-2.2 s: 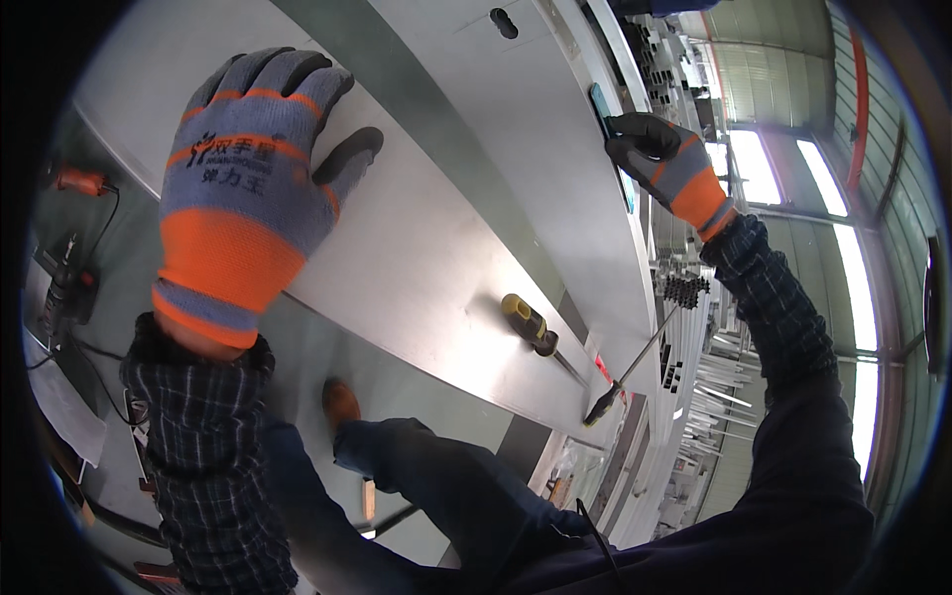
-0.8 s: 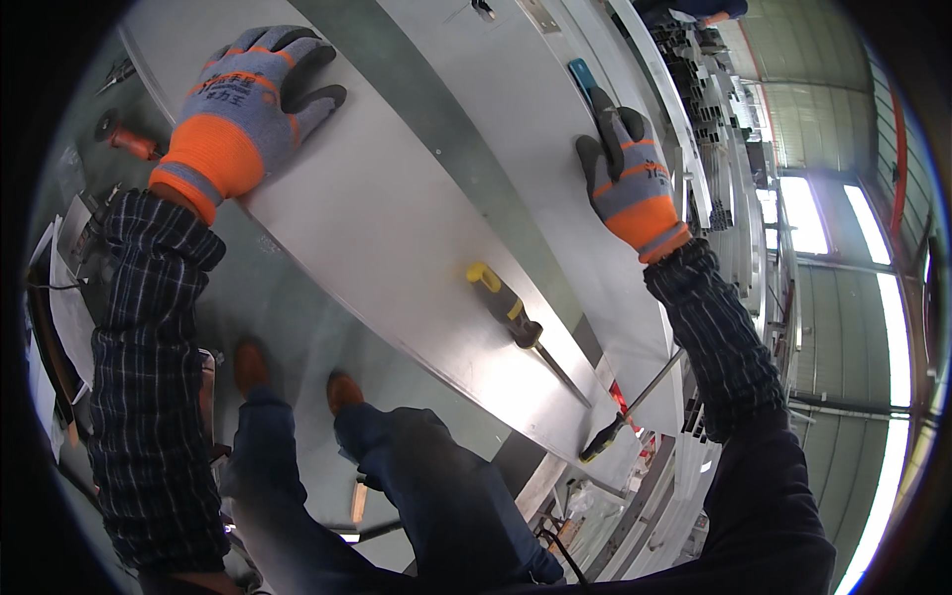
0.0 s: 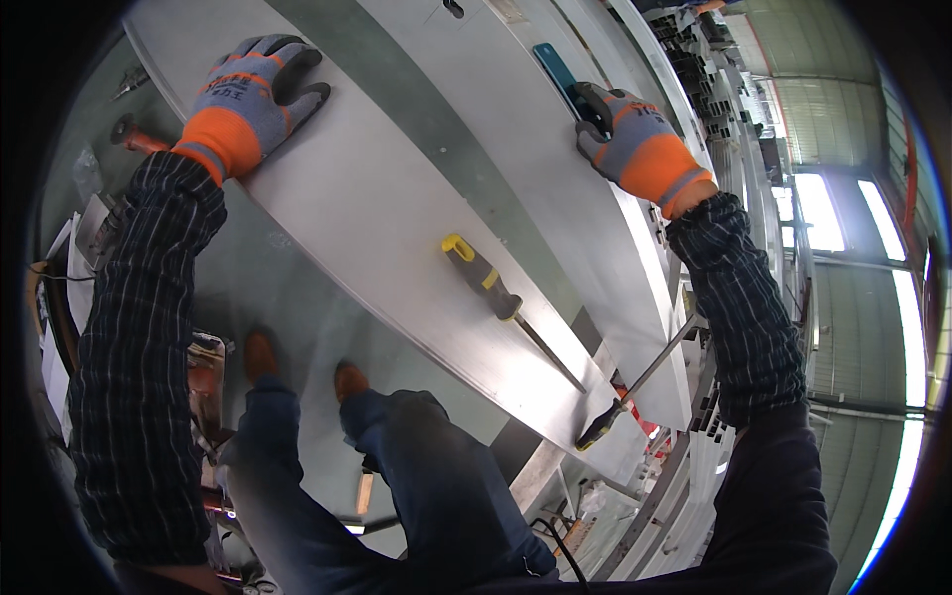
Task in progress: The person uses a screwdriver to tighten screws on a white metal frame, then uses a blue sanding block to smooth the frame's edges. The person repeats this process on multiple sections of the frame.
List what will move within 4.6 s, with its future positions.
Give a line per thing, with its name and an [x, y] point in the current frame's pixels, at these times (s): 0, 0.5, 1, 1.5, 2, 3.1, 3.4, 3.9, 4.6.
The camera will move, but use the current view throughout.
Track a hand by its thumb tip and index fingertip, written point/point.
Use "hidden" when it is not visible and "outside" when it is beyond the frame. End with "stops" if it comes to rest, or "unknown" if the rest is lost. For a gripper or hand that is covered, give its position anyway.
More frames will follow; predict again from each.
blue-faced lock body with wires: [567, 85] [572, 89] [580, 98] [583, 98] [593, 104] [593, 106] [597, 105] [597, 105] [591, 99]
right hand: [578, 133]/[586, 92] [587, 139]/[597, 78] [600, 166]/[607, 121] [624, 161]/[605, 123] [636, 166]/[604, 126] [616, 162]/[601, 115] stops

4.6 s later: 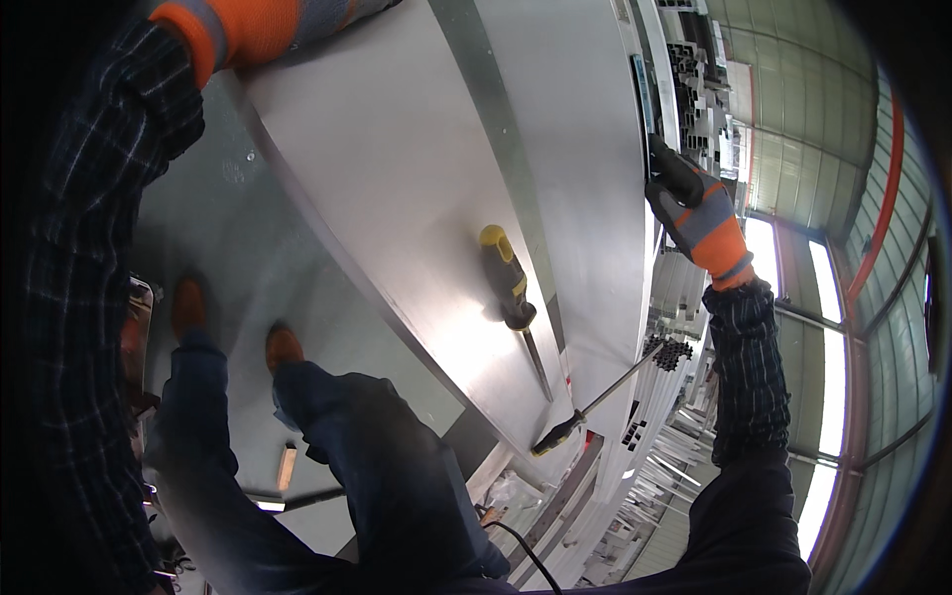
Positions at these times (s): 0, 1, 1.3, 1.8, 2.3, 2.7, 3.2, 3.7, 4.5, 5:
blue-faced lock body with wires: [646, 119] [645, 121] [647, 122] [668, 129] [665, 139] [633, 137] [603, 134] [574, 137] [591, 142] [624, 105]
left hand: outside outside outside outside outside [534, 127]/[560, 106] [553, 154]/[588, 116] [557, 93]/[578, 85] [576, 83]/[576, 84] [612, 75]/[630, 82]
right hand: [654, 189]/[649, 139] [651, 192]/[656, 138] [655, 190]/[655, 138] [669, 203]/[667, 169] [669, 203]/[663, 153] [652, 205]/[637, 169] [609, 207]/[619, 175] [574, 208]/[581, 193] [593, 205]/[610, 180] [692, 253]/[700, 242]

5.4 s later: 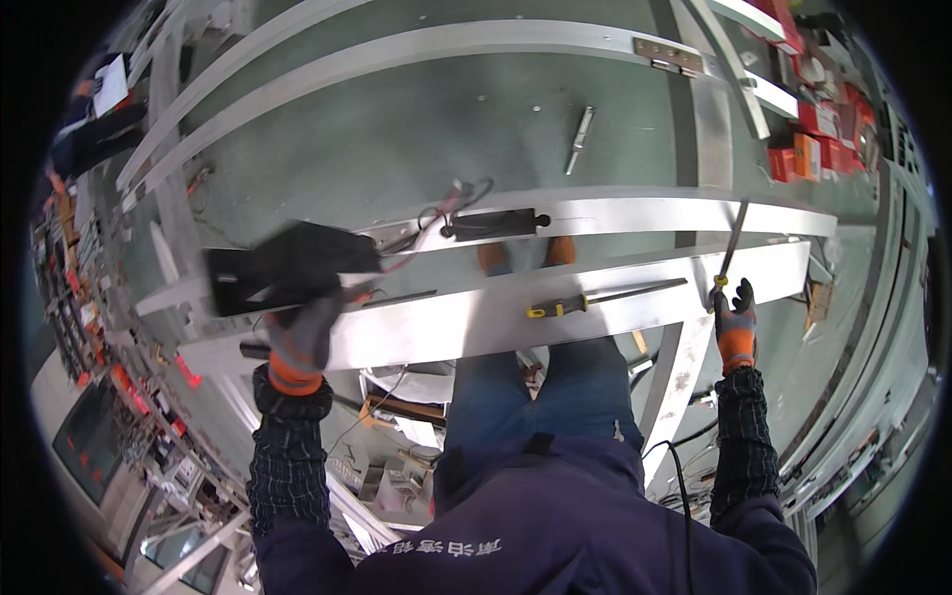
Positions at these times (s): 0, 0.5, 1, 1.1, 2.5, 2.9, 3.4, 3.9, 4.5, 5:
blue-faced lock body with wires: [290, 268] [119, 351] [371, 160] [372, 159] [409, 161] [407, 160] [400, 163] [394, 165] [378, 178] [381, 176]
metal file with black and yellow handle: [729, 256] [738, 255] [528, 337] [496, 325] [357, 262] [368, 255] [354, 265] [495, 268] [519, 248] [521, 235]
left hand: [307, 304]/[304, 261] [130, 337]/[131, 296] [393, 179]/[360, 174] [395, 179]/[363, 174] [416, 189]/[386, 178] [415, 185]/[383, 174] [413, 184]/[382, 177] [406, 187]/[374, 175] [395, 192]/[363, 184] [399, 197]/[366, 187]
right hand: [720, 291]/[743, 279] [720, 292]/[723, 283] [617, 398]/[610, 346] [588, 384]/[574, 341] [480, 285]/[475, 285] [471, 281]/[475, 276] [462, 303]/[466, 294] [572, 296]/[566, 306] [566, 294]/[555, 298] [540, 285]/[537, 290]

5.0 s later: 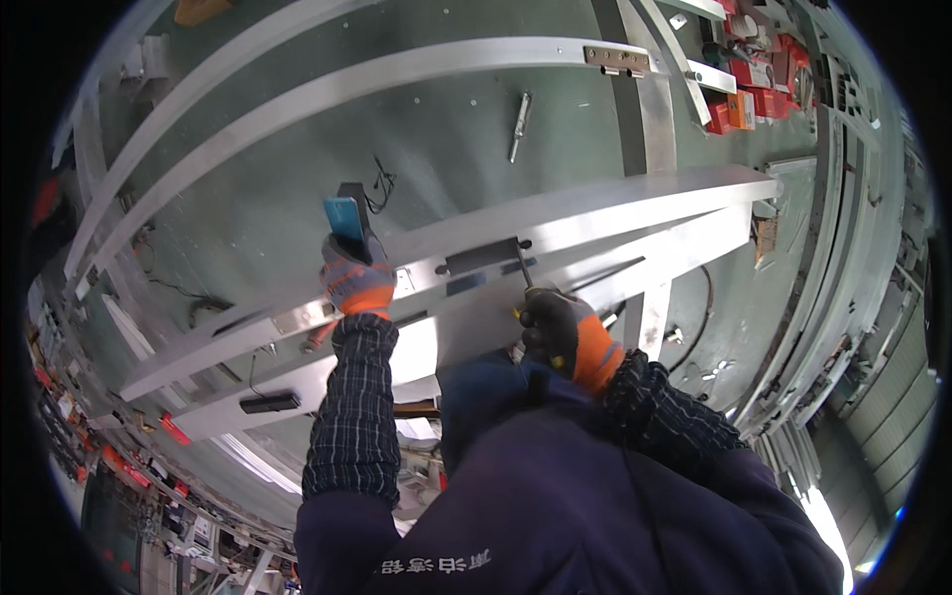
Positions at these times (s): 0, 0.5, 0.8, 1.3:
right hand: [533, 308]/[530, 311] [543, 307]/[547, 334] [537, 285]/[542, 308] [547, 301]/[543, 314]

